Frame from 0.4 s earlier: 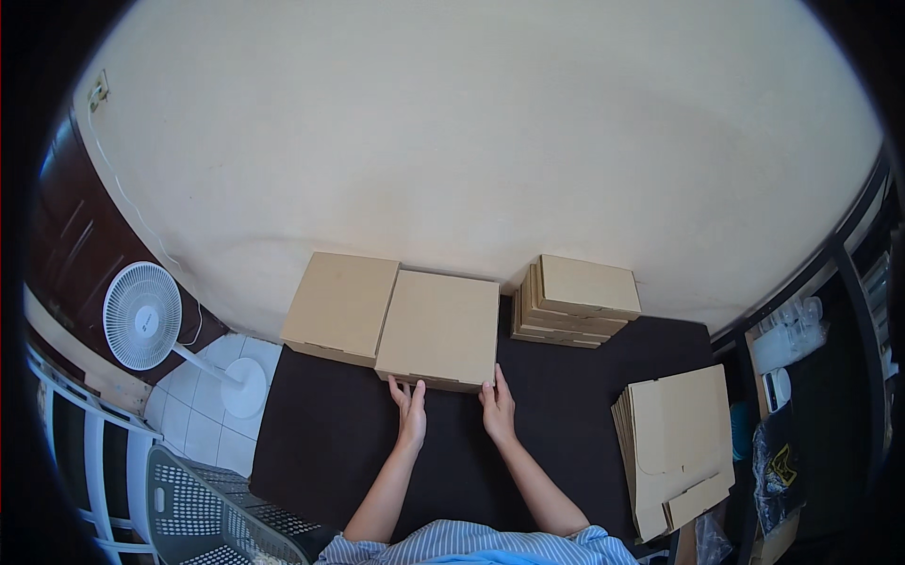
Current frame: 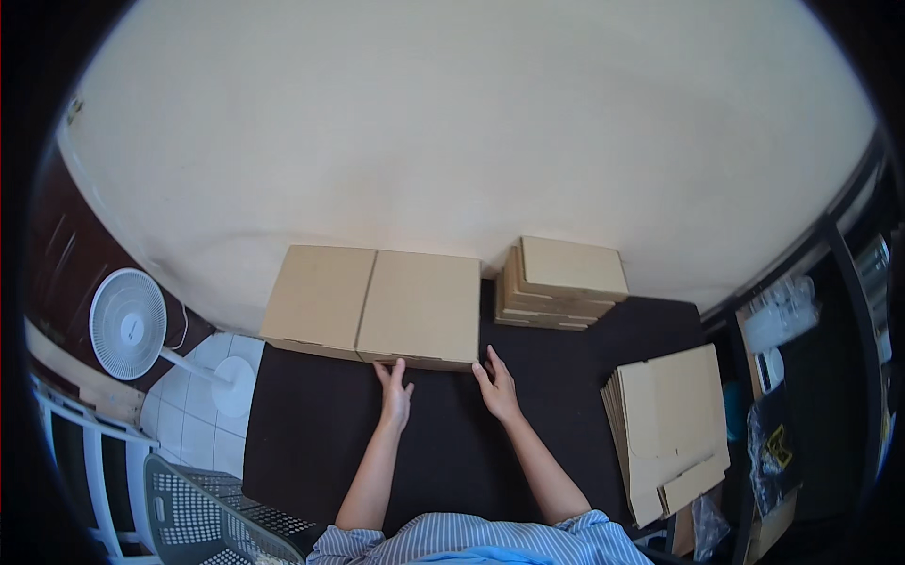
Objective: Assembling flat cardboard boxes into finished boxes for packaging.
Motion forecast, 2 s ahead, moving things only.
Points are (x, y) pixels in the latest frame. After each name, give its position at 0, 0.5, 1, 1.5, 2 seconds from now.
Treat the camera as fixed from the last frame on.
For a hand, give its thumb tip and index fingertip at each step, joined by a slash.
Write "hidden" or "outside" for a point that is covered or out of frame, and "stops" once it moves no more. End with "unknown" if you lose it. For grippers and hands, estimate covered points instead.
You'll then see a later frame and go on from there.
flat cardboard box blank: (673, 428) (673, 428) (678, 436) (680, 439) (670, 502)
left hand: (401, 359)/(373, 357) (414, 448)/(392, 429) (431, 492)/(408, 470) (455, 505)/(445, 485) (565, 537)/(569, 523)
right hand: (480, 367)/(492, 349) (647, 496)/(669, 488) (628, 499)/(662, 487) (645, 509)/(675, 496) (616, 560)/(668, 541)

